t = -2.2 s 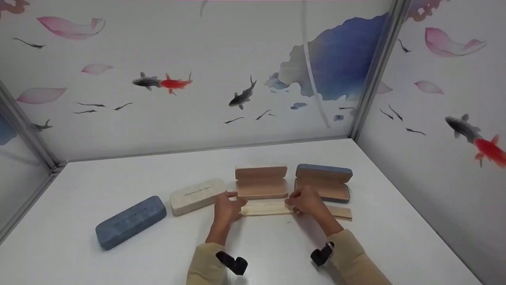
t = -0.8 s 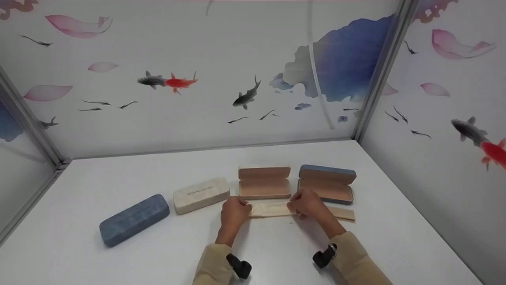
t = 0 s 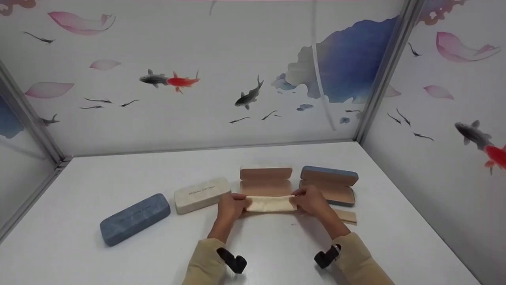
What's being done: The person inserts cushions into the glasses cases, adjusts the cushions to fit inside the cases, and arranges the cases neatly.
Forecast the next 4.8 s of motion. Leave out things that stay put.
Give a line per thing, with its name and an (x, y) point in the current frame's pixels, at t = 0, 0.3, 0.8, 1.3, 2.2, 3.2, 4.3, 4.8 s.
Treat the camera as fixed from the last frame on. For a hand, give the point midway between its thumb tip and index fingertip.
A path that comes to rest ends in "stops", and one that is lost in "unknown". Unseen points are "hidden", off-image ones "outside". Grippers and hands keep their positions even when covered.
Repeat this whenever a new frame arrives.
cream folded cloth cushion: (270, 203) (269, 201) (266, 188) (264, 184) (265, 184) (265, 189) stops
left hand: (253, 199) (252, 195) (247, 183) stops
right hand: (294, 198) (292, 198) (290, 183) (287, 176) (290, 178) stops

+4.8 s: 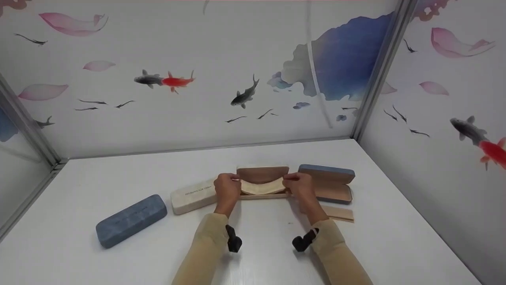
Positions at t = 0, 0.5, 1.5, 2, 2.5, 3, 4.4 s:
left hand: (243, 180) (241, 172) (247, 168) (247, 170) (246, 173) (250, 179) (248, 182)
right hand: (287, 180) (291, 170) (285, 172) (283, 173) (288, 170) (288, 173) (287, 179)

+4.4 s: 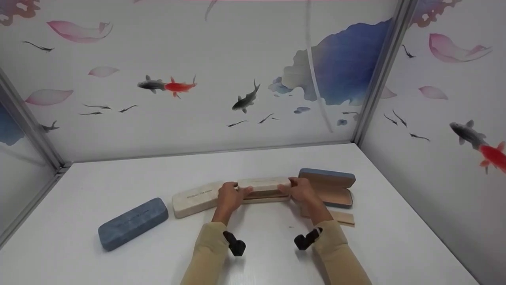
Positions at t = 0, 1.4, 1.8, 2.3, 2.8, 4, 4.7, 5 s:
left hand: (249, 186) (249, 192) (246, 182) (252, 174) (277, 185) (306, 206) (306, 211) (307, 213)
right hand: (287, 183) (284, 189) (289, 176) (302, 171) (330, 184) (352, 210) (354, 217) (353, 219)

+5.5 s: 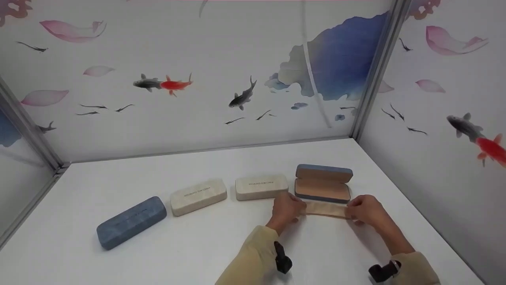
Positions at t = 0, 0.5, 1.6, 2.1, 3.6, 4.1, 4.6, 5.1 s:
tan folded cloth cushion: (326, 209) (322, 194) (321, 182) (321, 186) (323, 189) stops
left hand: (306, 205) (303, 193) (299, 179) (302, 180) (304, 183) (300, 168) (308, 172) (307, 171)
right hand: (349, 210) (345, 191) (344, 179) (345, 184) (347, 187) (358, 173) (353, 169) (351, 170)

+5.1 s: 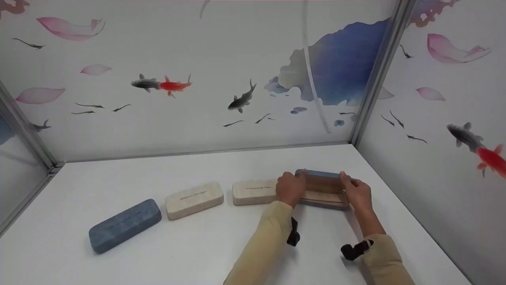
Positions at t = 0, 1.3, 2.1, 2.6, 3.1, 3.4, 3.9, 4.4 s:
left hand: (305, 177) (305, 181) (304, 184) (304, 188) (305, 193) stops
right hand: (349, 176) (350, 185) (348, 190) (347, 193) (348, 195) stops

